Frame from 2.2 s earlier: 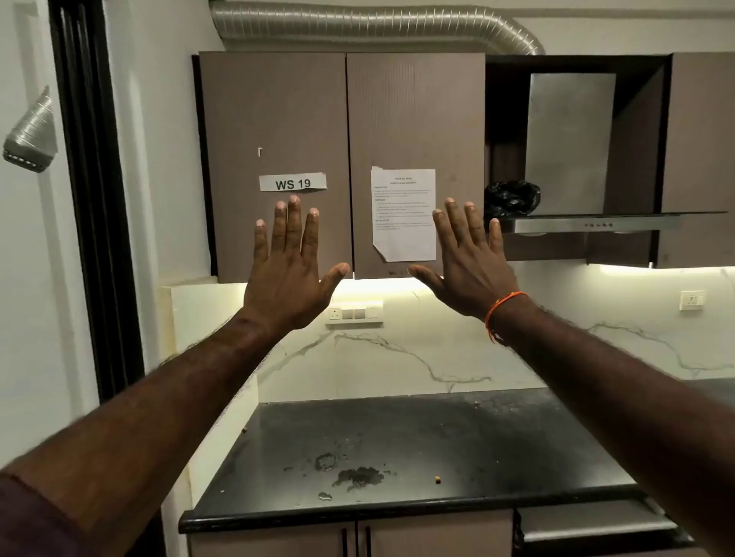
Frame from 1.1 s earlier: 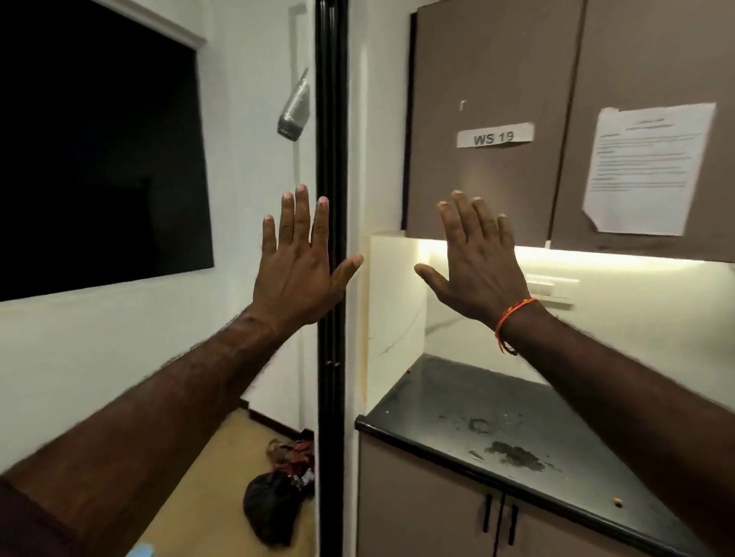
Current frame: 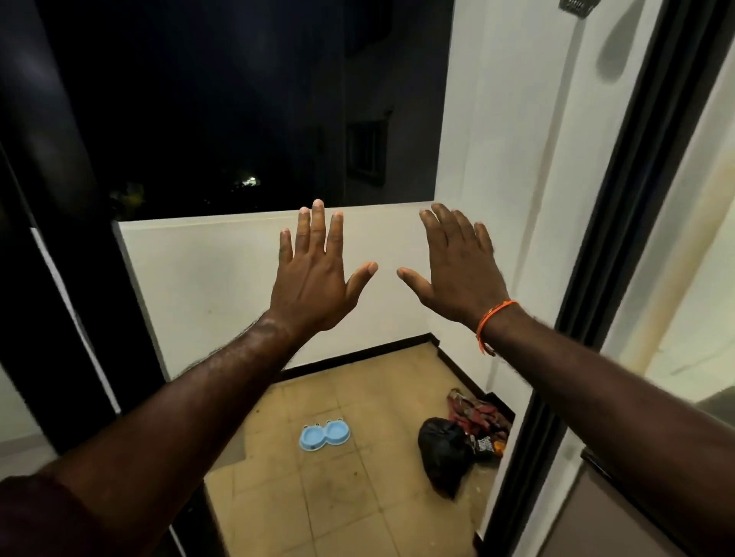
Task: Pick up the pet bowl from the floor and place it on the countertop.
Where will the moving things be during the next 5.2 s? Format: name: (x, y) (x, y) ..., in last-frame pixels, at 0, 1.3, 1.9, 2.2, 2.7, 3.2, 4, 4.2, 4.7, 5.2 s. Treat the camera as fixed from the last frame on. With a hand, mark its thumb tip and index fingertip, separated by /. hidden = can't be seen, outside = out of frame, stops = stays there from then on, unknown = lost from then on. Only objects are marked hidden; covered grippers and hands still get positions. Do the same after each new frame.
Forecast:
blue double pet bowl: (324, 435) (324, 435) (324, 435) (324, 435) (325, 429) (326, 416) (340, 297) (353, 261) (410, 210) (459, 208)
left hand: (373, 262)/(335, 211) (328, 312)/(310, 304) (318, 369)/(302, 370) (318, 396)/(303, 398) (321, 443)/(303, 426) (321, 427)/(303, 412) (334, 303)/(325, 291) (342, 272)/(334, 258) (394, 221)/(385, 198) (441, 219)/(462, 196)
right hand: (400, 265)/(427, 213) (351, 315)/(357, 297) (340, 374)/(344, 359) (336, 405)/(338, 390) (337, 437)/(340, 415) (340, 424)/(341, 402) (356, 310)/(359, 294) (369, 273)/(374, 257) (435, 216)/(440, 207) (488, 225)/(505, 216)

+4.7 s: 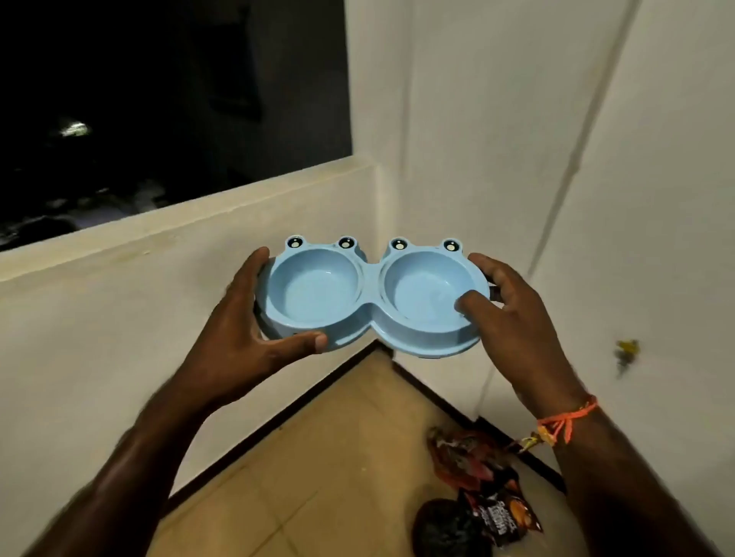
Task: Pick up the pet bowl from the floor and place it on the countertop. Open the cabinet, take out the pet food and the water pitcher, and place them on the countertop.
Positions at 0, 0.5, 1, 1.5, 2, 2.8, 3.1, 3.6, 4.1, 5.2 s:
blue double pet bowl: (372, 294) outside hidden hidden hidden hidden hidden hidden hidden hidden
left hand: (325, 344)/(268, 245) (609, 438)/(596, 248) unknown
right hand: (458, 297)/(460, 257) outside unknown

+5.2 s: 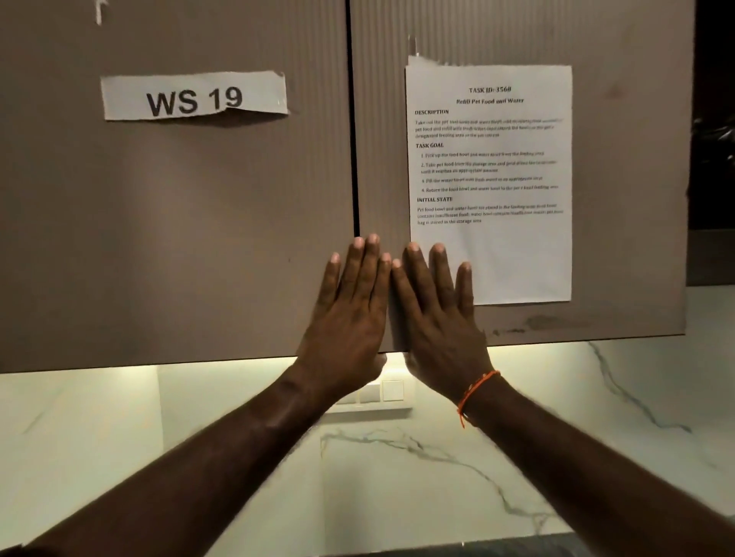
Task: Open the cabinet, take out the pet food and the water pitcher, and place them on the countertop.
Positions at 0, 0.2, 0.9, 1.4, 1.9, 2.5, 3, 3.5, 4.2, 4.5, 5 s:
cabinet door with paper sheet: (523, 149) (521, 140) (544, 59) outside outside outside outside stops
cabinet door labeled WS 19: (178, 161) (178, 161) (178, 161) (178, 161) (178, 161) (178, 161) (178, 161) (178, 161) (155, 122) (162, 90) outside
left hand: (383, 340)/(380, 253) (375, 339)/(382, 255) (484, 246)/(432, 143) outside/(711, 21) unknown
right hand: (410, 327)/(404, 261) (429, 325)/(407, 263) (474, 393)/(489, 263) outside unknown

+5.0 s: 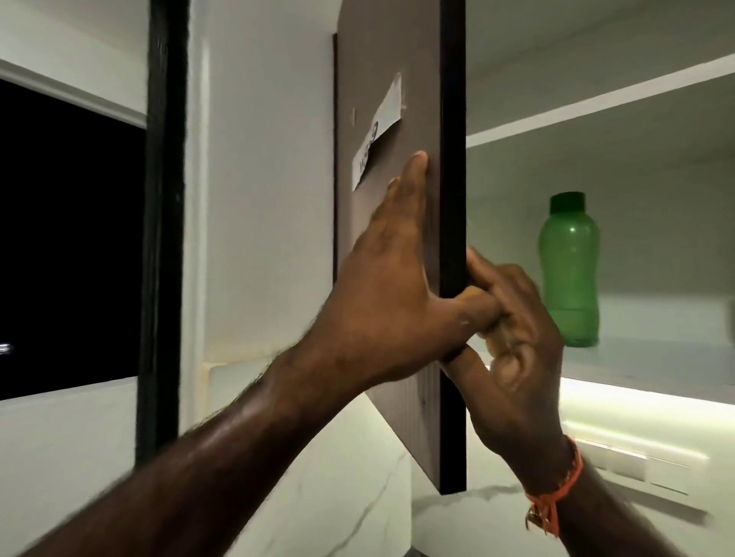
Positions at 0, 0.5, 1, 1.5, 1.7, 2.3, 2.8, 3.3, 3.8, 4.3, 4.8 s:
cabinet door labeled WS 19: (396, 184) (249, 198) (228, 190) (336, 242) stops
left hand: (496, 291)/(420, 144) (185, 277)/(166, 168) (95, 250)/(28, 186) (166, 270)/(107, 191) (247, 278)/(214, 209) (540, 320)/(486, 246) outside outside outside outside outside
right hand: (440, 329)/(467, 245) (145, 340)/(219, 238) (118, 326)/(167, 265) (147, 336)/(187, 273) (222, 352)/(247, 278) (568, 369)/(622, 283) outside outside outside outside outside

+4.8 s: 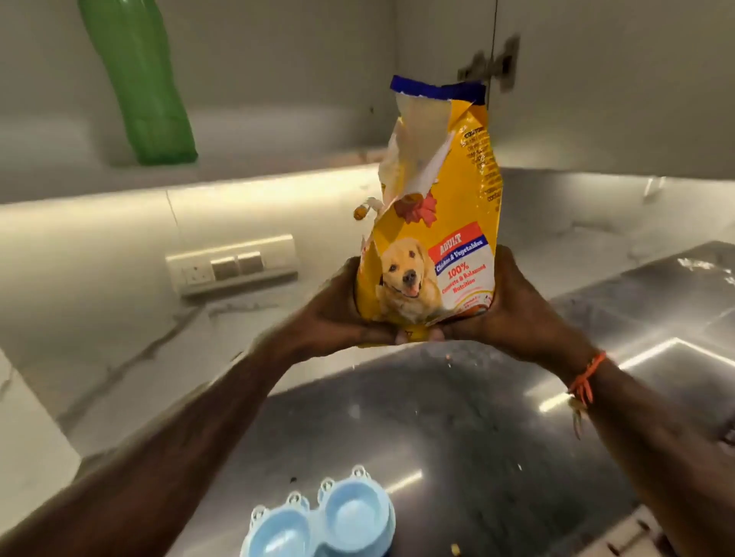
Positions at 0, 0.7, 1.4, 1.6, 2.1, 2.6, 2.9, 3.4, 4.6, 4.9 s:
yellow pet food bag: (431, 224) (456, 418) (454, 425) stops
green water bottle: (140, 69) (140, 69) (140, 69) (140, 69) (140, 69) (131, 51) (111, 33) outside outside outside
left hand: (398, 336)/(383, 259) (444, 477)/(431, 431) (373, 361)/(377, 309) (335, 271)/(335, 207) (169, 60)/outside (173, 120)/(115, 86) (156, 93)/(93, 54) (14, 151)/outside outside outside
right hand: (435, 330)/(465, 252) (463, 479)/(468, 436) (428, 368)/(465, 308) (372, 263)/(403, 198) (173, 63)/(203, 6) (160, 137)/(163, 78) (128, 133)/(141, 57) outside outside/(134, 556) outside/(188, 505)

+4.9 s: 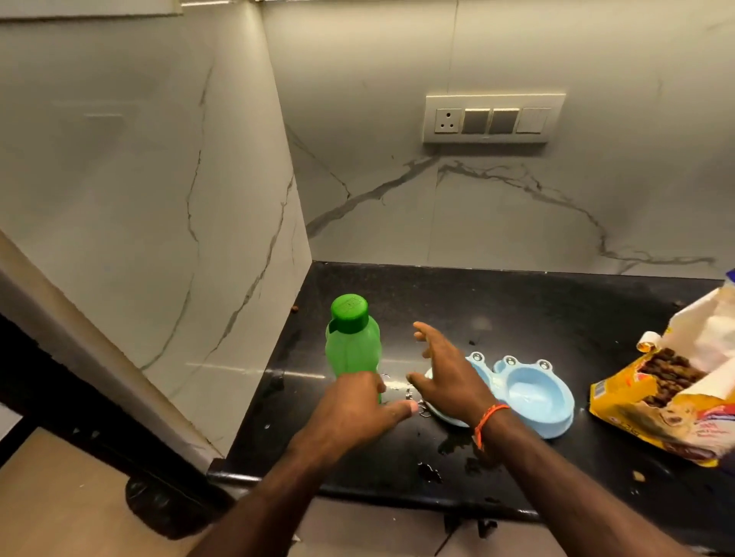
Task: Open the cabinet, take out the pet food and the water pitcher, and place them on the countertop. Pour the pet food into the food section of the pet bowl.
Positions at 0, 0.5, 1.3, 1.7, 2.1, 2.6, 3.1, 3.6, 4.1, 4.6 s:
yellow pet food bag: (678, 385) (678, 385) (687, 382) (677, 395) (671, 400) (675, 395) (681, 375) stops
handful of brown kibble: hidden hidden hidden hidden hidden (664, 383) (668, 348) (546, 346) (542, 366) (567, 359)
left hand: (419, 404)/(384, 392) (577, 345)/(541, 322) (628, 360)/(625, 364) (609, 408)/(604, 382) (597, 381)/(603, 393) (599, 357)/(603, 354) (554, 339)/(556, 345) (511, 363)/(524, 358) (523, 383)/(534, 368) (524, 366)/(532, 353)
right hand: (409, 375)/(416, 322) (610, 323)/(615, 303) (686, 387)/(682, 378) (631, 365)/(644, 350) (619, 376)/(625, 369) (623, 372)/(627, 371) (625, 333)/(619, 327) (519, 357)/(523, 350) (534, 374)/(522, 376) (580, 354)/(569, 350)

